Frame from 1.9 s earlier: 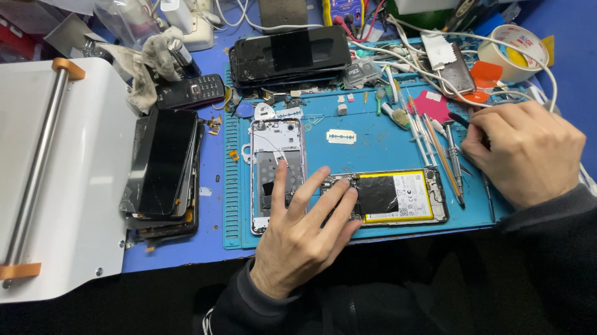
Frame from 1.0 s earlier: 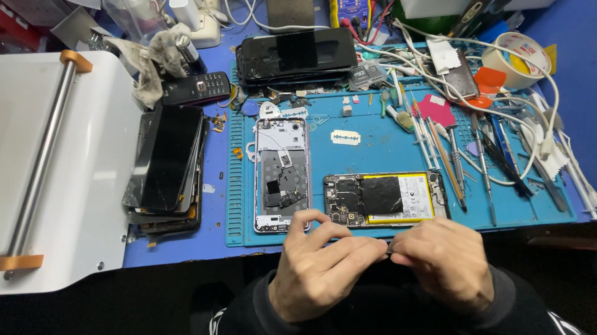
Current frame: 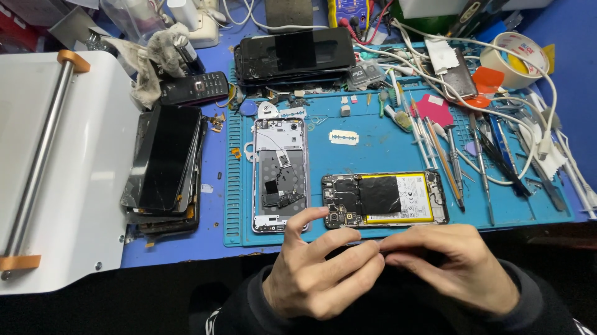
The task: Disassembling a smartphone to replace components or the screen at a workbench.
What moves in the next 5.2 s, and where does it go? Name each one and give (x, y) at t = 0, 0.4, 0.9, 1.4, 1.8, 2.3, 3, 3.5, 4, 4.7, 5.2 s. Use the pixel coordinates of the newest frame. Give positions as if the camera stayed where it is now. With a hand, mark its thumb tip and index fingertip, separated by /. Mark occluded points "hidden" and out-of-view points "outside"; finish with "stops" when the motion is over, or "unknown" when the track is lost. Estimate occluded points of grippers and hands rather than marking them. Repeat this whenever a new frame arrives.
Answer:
opened smartphone with yellow-edged battery: (384, 199) (384, 199) (377, 199) (381, 203) (396, 195) (380, 163) (360, 164) (338, 182) stops
thin black plastic pry pick: (382, 251) (434, 195) (435, 171) (429, 179) hidden hidden hidden (383, 181) (399, 173) stops
left hand: (362, 267)/(377, 257) (347, 223)/(330, 174) (336, 231)/(325, 158) (335, 233)/(339, 169) (348, 225)/(359, 188) (367, 175)/(357, 146) (361, 164)/(370, 132) (323, 153)/(352, 134) (317, 154)/(346, 134) (327, 155)/(349, 134) (324, 154)/(349, 134)
right hand: (398, 261)/(385, 243) (440, 195)/(438, 184) (434, 170)/(441, 164) (419, 179)/(421, 168) (440, 182)/(448, 180) (426, 181)/(431, 172) (404, 186)/(413, 179) (389, 187)/(390, 177) (400, 178)/(390, 165) (395, 182)/(390, 168) (397, 180)/(402, 164)

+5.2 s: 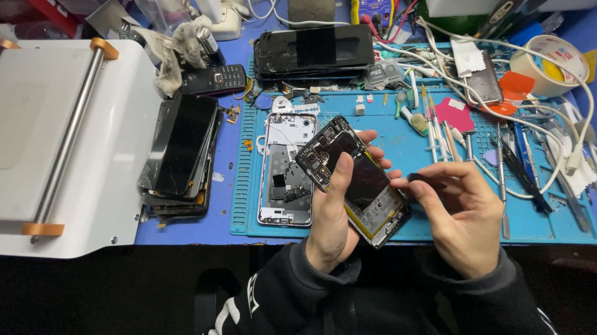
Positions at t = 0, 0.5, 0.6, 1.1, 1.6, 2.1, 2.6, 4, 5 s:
thin black plastic pry pick: (417, 179) (411, 184) (410, 184) (411, 183) (409, 184) (400, 180) (388, 176) (386, 173) (381, 169)
left hand: (342, 155)/(370, 136) (341, 156)/(370, 136) (339, 155)/(369, 137) (339, 155)/(369, 136) (336, 157)/(367, 137) (308, 154)/(365, 137) (313, 159)/(369, 147) (284, 170)/(365, 138) (279, 170)/(365, 146)
right hand: (416, 186)/(422, 170) (414, 188)/(419, 177) (413, 189)/(419, 177) (411, 190)/(426, 175) (412, 191)/(426, 177) (401, 184)/(419, 185) (391, 178)/(409, 180) (393, 182)/(399, 168) (388, 176)/(394, 165)

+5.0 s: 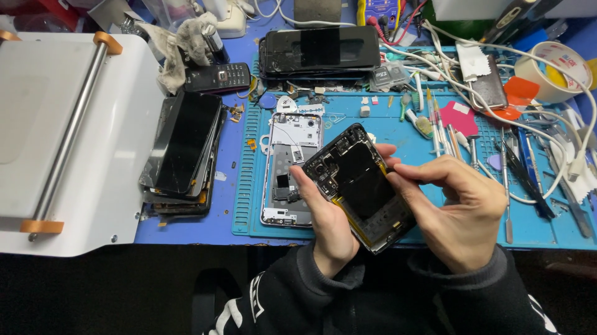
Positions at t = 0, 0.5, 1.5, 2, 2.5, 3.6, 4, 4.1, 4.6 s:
thin black plastic pry pick: (390, 169) (388, 167) (386, 166) (394, 181) (403, 198) (407, 204) (403, 200) (402, 200) hidden
left hand: (286, 168)/(374, 145) (289, 167)/(377, 148) (289, 164)/(374, 146) (290, 164)/(374, 147) (290, 164)/(375, 147) (288, 158)/(359, 126) (286, 164)/(335, 113) (286, 164)/(336, 115) (284, 165)/(339, 118)
right hand: (397, 176)/(403, 165) (395, 172)/(403, 162) (393, 173)/(398, 163) (403, 188)/(406, 180) (411, 207)/(413, 197) (412, 211)/(415, 197) (409, 206)/(412, 192) (409, 206)/(410, 194) (403, 199)/(405, 192)

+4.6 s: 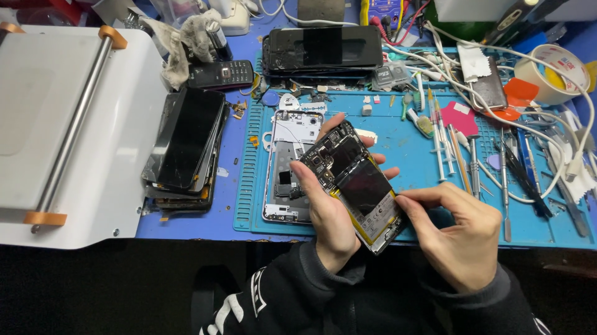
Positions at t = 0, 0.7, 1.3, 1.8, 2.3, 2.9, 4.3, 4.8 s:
right hand: (405, 198)/(407, 192) (398, 175)/(396, 167) (396, 176)/(396, 165) (399, 184)/(401, 178) (407, 204)/(409, 197) (406, 204)/(409, 199) (399, 186)/(399, 178) (406, 208)/(411, 202)

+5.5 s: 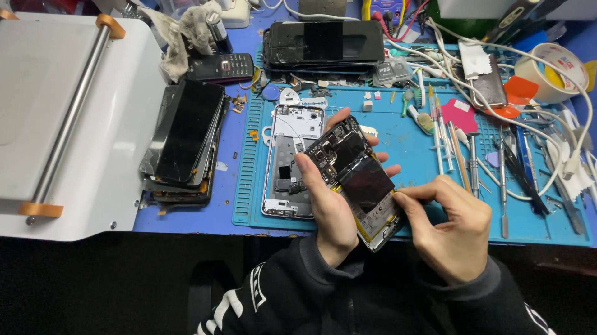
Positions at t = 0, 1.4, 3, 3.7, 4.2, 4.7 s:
opened smartphone with yellow-edged battery: (357, 183) (356, 184) (366, 181) (394, 234) (369, 180) (367, 175)
thin black plastic pry pick: hidden hidden (405, 199) (409, 196) (412, 194) (424, 174)
clear plastic spray bottle: (177, 7) (177, 7) hidden hidden hidden (497, 245)
left hand: (293, 154)/(347, 111) (295, 154)/(345, 116) (383, 179)/(351, 123) (403, 173)/(362, 136) (384, 176)/(368, 135) (380, 175)/(346, 119)
right hand: (402, 195)/(406, 193) (399, 179)/(392, 166) unknown

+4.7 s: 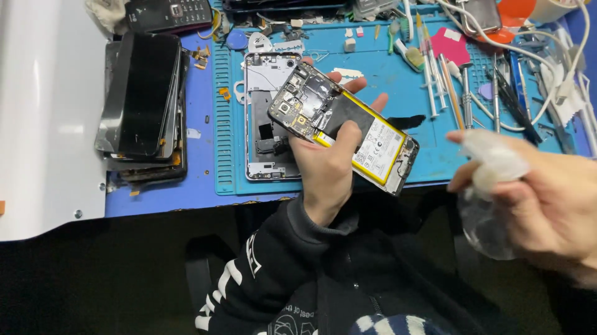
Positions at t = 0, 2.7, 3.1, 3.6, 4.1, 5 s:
opened smartphone with yellow-edged battery: (343, 128) (352, 123) (354, 121) (349, 126) (356, 134) (354, 140)
thin black plastic pry pick: (406, 122) hidden hidden (400, 130) (409, 138) (397, 144)
clear plastic spray bottle: (490, 197) outside outside outside stops
left hand: (357, 127)/(314, 63) (369, 102)/(365, 93) (370, 101)/(367, 92) (366, 106)/(348, 75) (369, 109)/(334, 55) (270, 101)/(340, 48)
right hand: (488, 184)/(462, 153) outside unknown

